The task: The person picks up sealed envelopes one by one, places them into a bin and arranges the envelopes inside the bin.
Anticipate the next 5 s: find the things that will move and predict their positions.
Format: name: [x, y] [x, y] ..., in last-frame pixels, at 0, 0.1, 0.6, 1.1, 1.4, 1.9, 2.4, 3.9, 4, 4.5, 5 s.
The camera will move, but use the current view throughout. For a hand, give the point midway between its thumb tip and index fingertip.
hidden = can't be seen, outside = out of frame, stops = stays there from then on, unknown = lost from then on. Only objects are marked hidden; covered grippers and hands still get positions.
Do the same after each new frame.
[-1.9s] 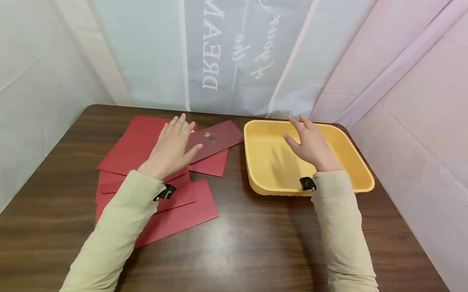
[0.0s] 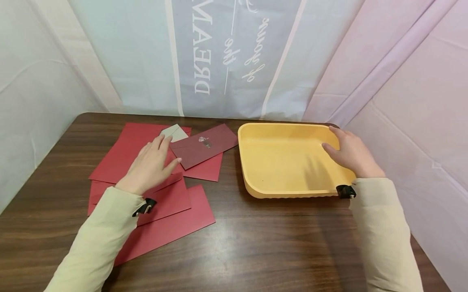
yellow plastic bin: [299, 161] [299, 161] [299, 161] [299, 161] [299, 161] [299, 161] [300, 160] [298, 164] [296, 165] [293, 166] [290, 167]
right hand: [332, 135] [333, 136] [342, 139] [349, 143] [354, 149] [357, 152] [358, 154] [356, 161] [356, 161] [352, 163] [349, 163]

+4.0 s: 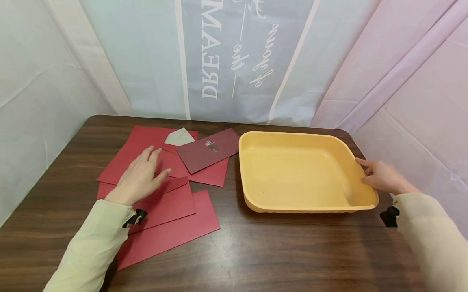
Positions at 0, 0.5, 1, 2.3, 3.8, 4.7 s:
plain red envelope: [135, 153] [135, 153] [135, 153] [135, 153] [140, 156] [148, 157]

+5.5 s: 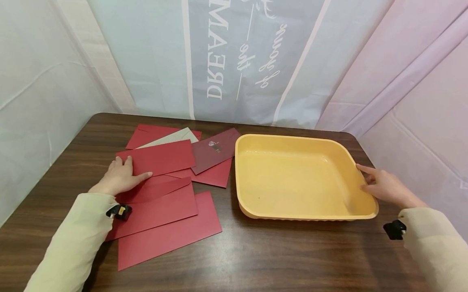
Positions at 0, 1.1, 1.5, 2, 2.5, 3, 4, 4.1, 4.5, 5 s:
plain red envelope: [156, 159] [158, 166] [158, 166] [158, 165] [160, 166] [162, 162] [173, 147] [175, 146] [194, 143] [220, 152]
left hand: [139, 167] [133, 161] [133, 165] [129, 164] [121, 162] [122, 157] [133, 141] [134, 139] [155, 139] [183, 145]

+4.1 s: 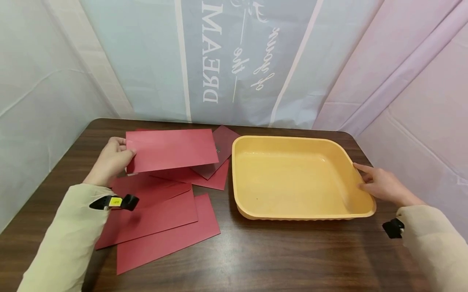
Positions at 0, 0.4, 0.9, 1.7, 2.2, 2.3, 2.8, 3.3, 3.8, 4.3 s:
plain red envelope: [172, 150] [191, 147] [217, 155] [236, 162] [249, 165] [252, 166] [266, 166] [273, 169] [285, 170] [288, 177]
left hand: [132, 144] [152, 144] [180, 149] [203, 154] [218, 155] [221, 154] [237, 152] [249, 157] [261, 161] [261, 167]

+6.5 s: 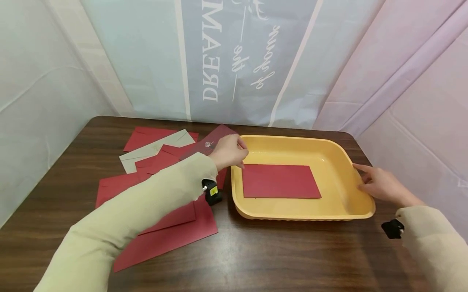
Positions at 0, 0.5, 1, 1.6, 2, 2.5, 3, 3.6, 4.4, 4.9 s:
maroon envelope with flower emblem: [208, 147] [208, 147] [208, 147] [208, 147] [212, 150] [211, 149] [208, 150] [201, 151] stops
left hand: [250, 151] [227, 143] [211, 148] [205, 155] [205, 161] [205, 164] [196, 160] [189, 158] [193, 151] [188, 155]

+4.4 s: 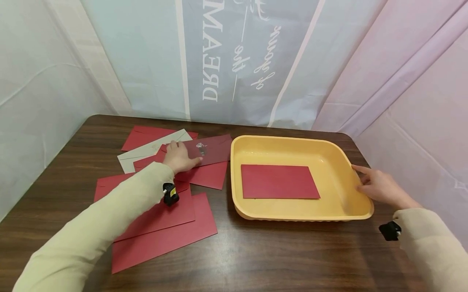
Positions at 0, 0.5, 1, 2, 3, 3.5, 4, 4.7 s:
maroon envelope with flower emblem: [200, 152] [201, 151] [195, 152] [191, 156] stops
left hand: [192, 151] [188, 155] [180, 155] [173, 148] [173, 152] [170, 149] [164, 138] [156, 136]

